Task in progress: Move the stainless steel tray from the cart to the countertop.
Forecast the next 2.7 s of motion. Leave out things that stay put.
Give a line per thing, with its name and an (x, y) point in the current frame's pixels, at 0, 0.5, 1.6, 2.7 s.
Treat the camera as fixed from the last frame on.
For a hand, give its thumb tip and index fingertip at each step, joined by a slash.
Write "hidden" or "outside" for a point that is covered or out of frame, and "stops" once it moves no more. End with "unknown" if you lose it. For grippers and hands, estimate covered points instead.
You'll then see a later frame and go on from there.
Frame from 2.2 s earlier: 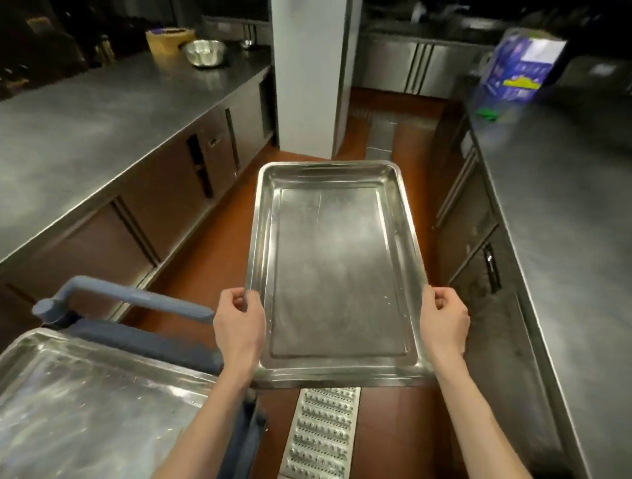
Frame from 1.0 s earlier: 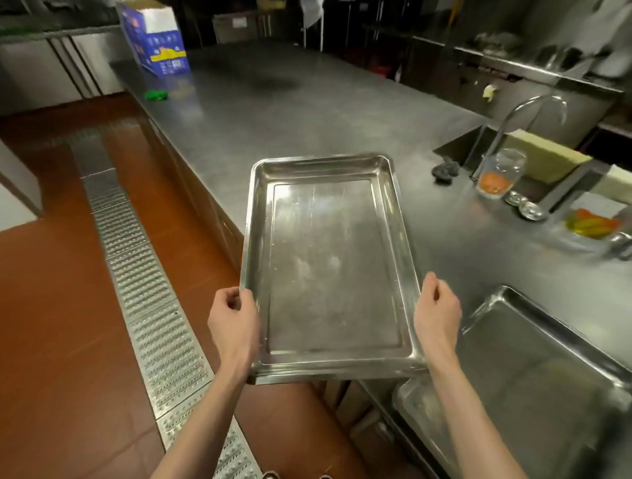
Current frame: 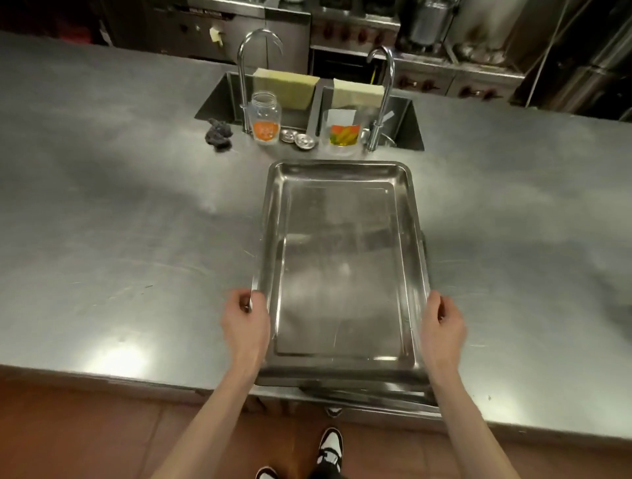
stainless steel tray: (341, 267) (383, 286) (373, 304) (373, 304)
left hand: (254, 295)/(260, 292) (302, 298)/(309, 306) (305, 317)/(306, 322) (304, 319)/(307, 320)
right hand: (436, 294)/(425, 315) (470, 313)/(456, 325) (435, 343)/(442, 336) (431, 339)/(444, 332)

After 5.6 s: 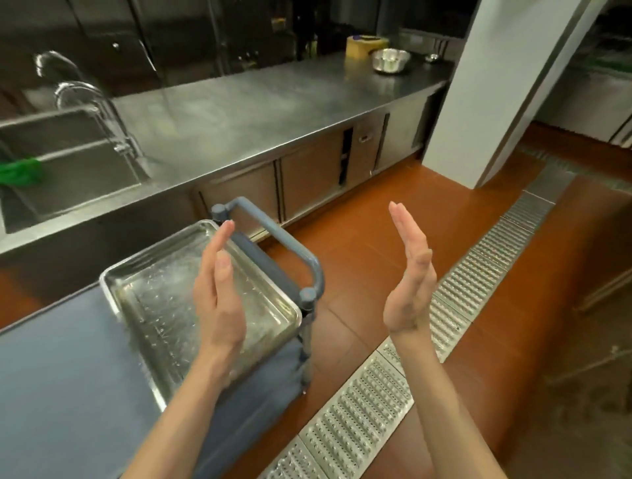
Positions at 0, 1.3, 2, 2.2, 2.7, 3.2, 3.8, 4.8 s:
stainless steel tray: (193, 306) (193, 306) (203, 301) (203, 302) (201, 300) (195, 273) (244, 233) (479, 305)
left hand: (218, 254)/(227, 224) (141, 335)/(137, 327) (152, 373)/(139, 370) (149, 380)/(142, 378) (145, 370)/(143, 369) (132, 331)/(136, 336) (173, 264)/(176, 269) (387, 280)/(388, 288)
right hand: (427, 246)/(406, 211) (253, 254)/(252, 244) (266, 284)/(270, 279) (266, 284)/(274, 279) (266, 276)/(268, 274) (268, 253)/(269, 259) (325, 243)/(316, 256) (600, 402)/(566, 403)

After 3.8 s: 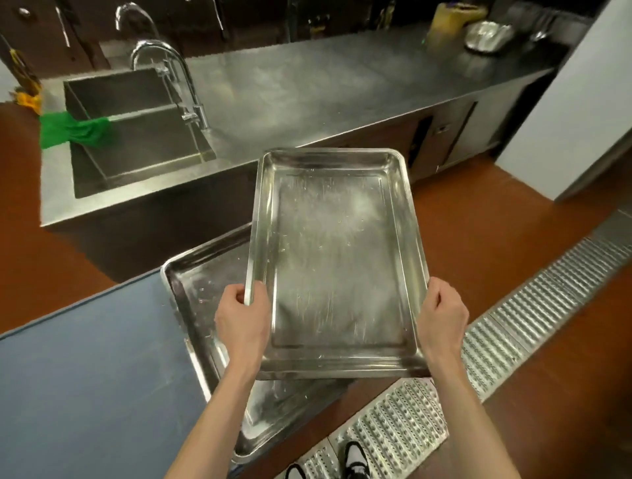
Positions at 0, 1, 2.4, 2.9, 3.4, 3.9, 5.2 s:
stainless steel tray: (338, 257) outside hidden hidden hidden hidden hidden
left hand: (255, 284)/(258, 290) (533, 364)/(531, 373) outside unknown
right hand: (434, 283)/(420, 297) outside unknown

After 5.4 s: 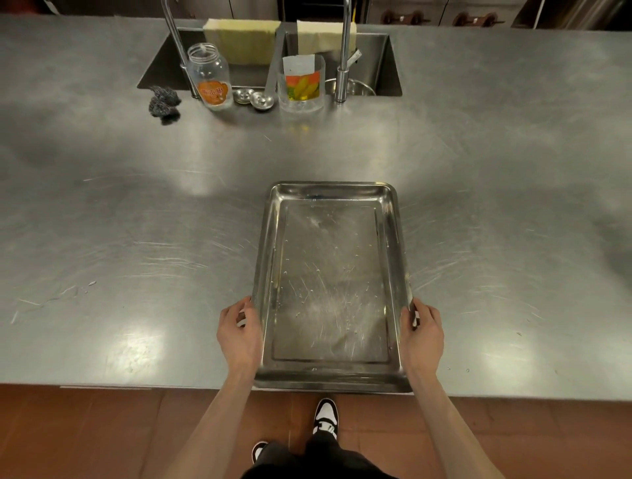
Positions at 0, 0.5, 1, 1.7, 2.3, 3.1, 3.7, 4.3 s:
left hand: (248, 303)/(251, 297) (193, 267)/(200, 253) outside outside unknown
right hand: (406, 310)/(409, 303) (415, 269)/(408, 251) (285, 186)/(269, 141) outside unknown

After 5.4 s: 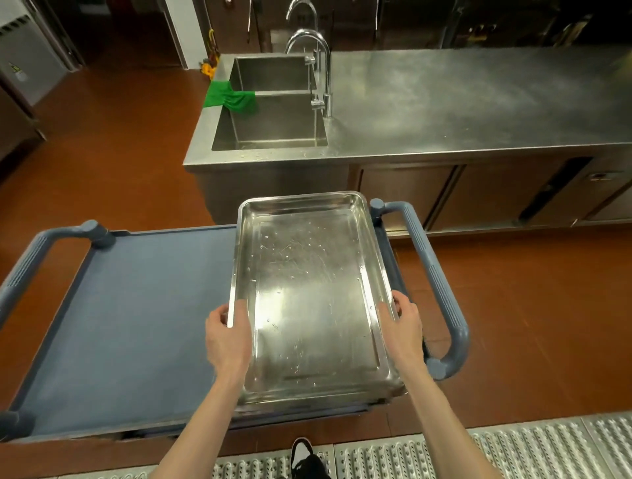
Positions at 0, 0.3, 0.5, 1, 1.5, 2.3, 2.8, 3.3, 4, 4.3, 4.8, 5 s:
stainless steel tray: (311, 294) (339, 271) (373, 264) (517, 345) outside hidden hidden hidden hidden hidden hidden hidden
left hand: (238, 304)/(231, 306) (263, 261)/(257, 262) (300, 242)/(292, 243) (444, 298)/(435, 292) outside unknown
right hand: (382, 301)/(389, 289) (429, 281)/(432, 271) (477, 290)/(481, 279) outside outside unknown

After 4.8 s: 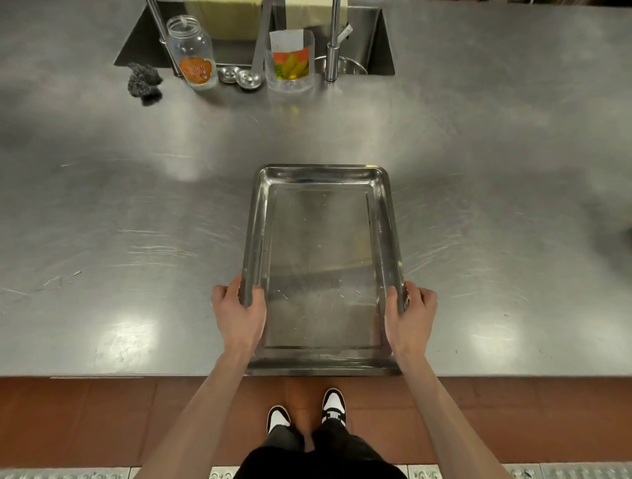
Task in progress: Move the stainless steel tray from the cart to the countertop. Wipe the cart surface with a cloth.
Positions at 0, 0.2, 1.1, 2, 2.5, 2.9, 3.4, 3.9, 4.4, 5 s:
stainless steel tray: (322, 265) (323, 265) (339, 287) (339, 287) hidden hidden hidden hidden hidden hidden
left hand: (255, 284)/(246, 275) (249, 288)/(244, 279) (109, 217)/(107, 182) unknown
right hand: (392, 291)/(402, 287) (394, 286)/(402, 287) (442, 192)/(432, 152) unknown

